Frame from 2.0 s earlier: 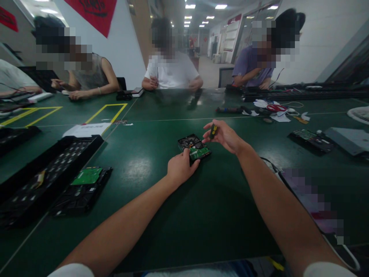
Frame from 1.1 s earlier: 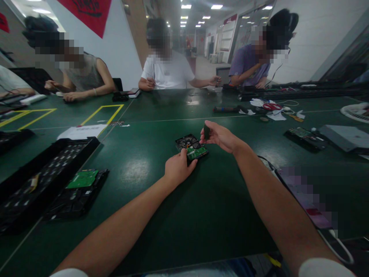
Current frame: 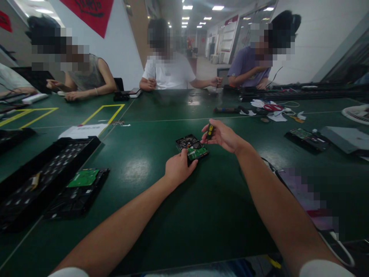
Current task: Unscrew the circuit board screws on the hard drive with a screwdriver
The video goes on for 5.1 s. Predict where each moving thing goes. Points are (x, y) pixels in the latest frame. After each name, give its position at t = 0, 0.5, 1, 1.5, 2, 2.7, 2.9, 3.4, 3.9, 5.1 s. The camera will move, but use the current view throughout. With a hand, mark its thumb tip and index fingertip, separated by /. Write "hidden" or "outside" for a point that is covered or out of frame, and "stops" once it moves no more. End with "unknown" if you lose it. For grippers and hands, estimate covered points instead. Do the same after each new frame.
right hand: (210, 119)/(205, 130) (209, 119)/(208, 128) (215, 114)/(207, 128) (210, 118)/(207, 126) (209, 121)/(205, 128) (211, 117)/(208, 127) (216, 114)/(208, 126) (208, 122)/(208, 127) (213, 117)/(206, 128) (211, 120)/(205, 127)

